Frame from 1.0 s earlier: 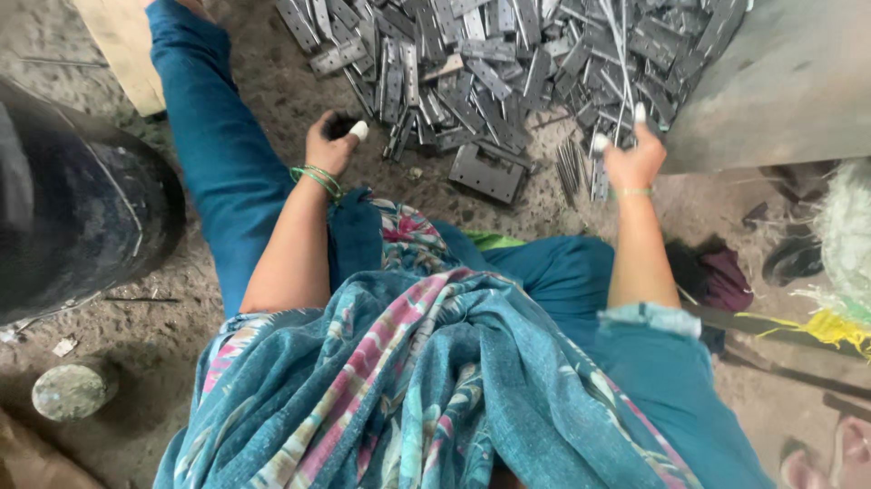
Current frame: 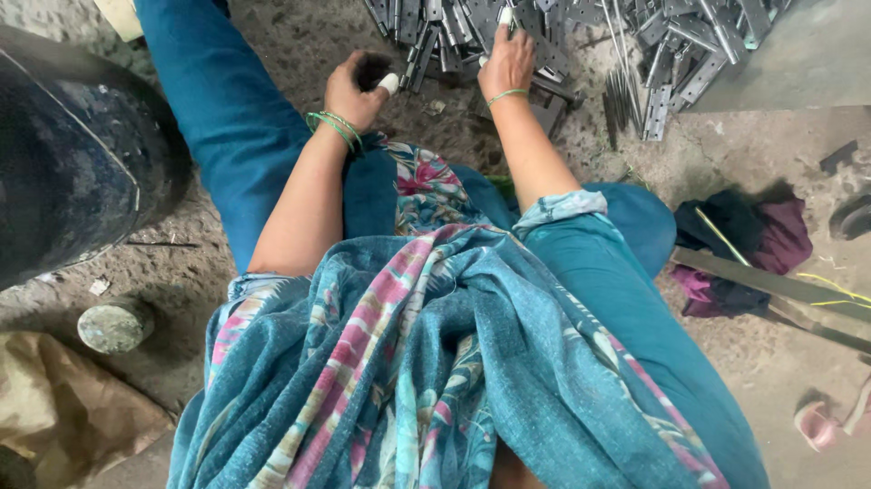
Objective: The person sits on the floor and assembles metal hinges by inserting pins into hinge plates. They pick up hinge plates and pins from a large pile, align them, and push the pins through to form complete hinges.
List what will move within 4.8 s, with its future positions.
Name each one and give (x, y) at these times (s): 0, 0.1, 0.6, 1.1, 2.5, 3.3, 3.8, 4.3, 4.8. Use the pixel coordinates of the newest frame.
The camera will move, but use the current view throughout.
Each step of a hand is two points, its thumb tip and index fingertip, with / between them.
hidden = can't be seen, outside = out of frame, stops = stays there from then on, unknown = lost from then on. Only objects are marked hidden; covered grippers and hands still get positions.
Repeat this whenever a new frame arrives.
grey metal hinge: hidden (504, 22) (540, 75) (501, 97) (471, 69) (521, 60) (556, 65) (531, 71) (560, 60)
left hand: (385, 85)/(377, 58) (384, 84)/(372, 57) (387, 80)/(386, 55) (377, 82)/(373, 59) (451, 97)/(440, 65) (434, 86)/(427, 47) (346, 48)/(326, 40) stops
right hand: (490, 63)/(500, 34) (492, 66)/(498, 45) (550, 105)/(536, 111) (516, 113)/(511, 115) (491, 113)/(490, 98) (534, 88)/(558, 60) (575, 91)/(581, 60) (540, 99)/(543, 81) (558, 89)/(570, 71)

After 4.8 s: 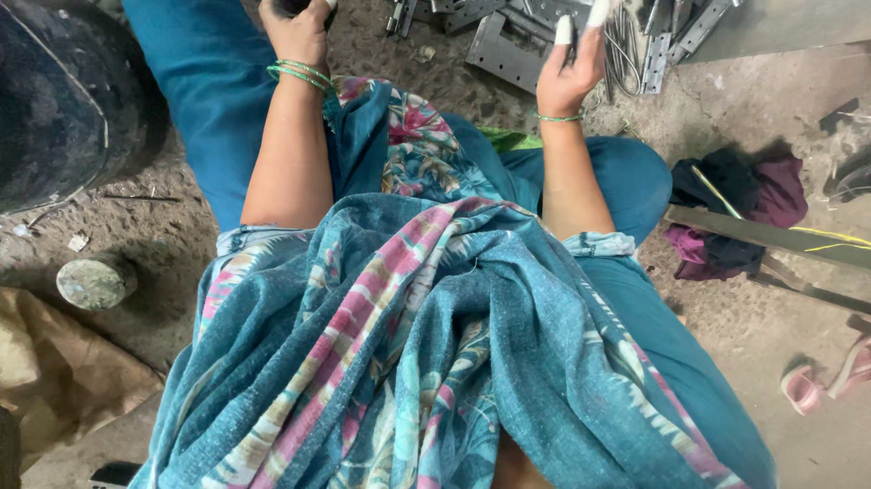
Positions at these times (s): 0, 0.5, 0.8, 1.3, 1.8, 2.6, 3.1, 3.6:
grey metal hinge: (561, 16) (541, 16) (502, 39) (535, 18) (516, 40) (519, 33) (529, 29) (534, 48)
left hand: (324, 1)/outside (338, 7)/outside (342, 4)/outside (343, 7)/outside (345, 10)/outside (341, 11)/outside (338, 11)/outside (388, 21)/outside
right hand: (558, 51)/(571, 30) (537, 42)/(558, 15) (506, 66)/(515, 32) (540, 48)/(549, 23) (517, 55)/(535, 16) (529, 54)/(534, 26) (528, 48)/(541, 16) (532, 61)/(556, 12)

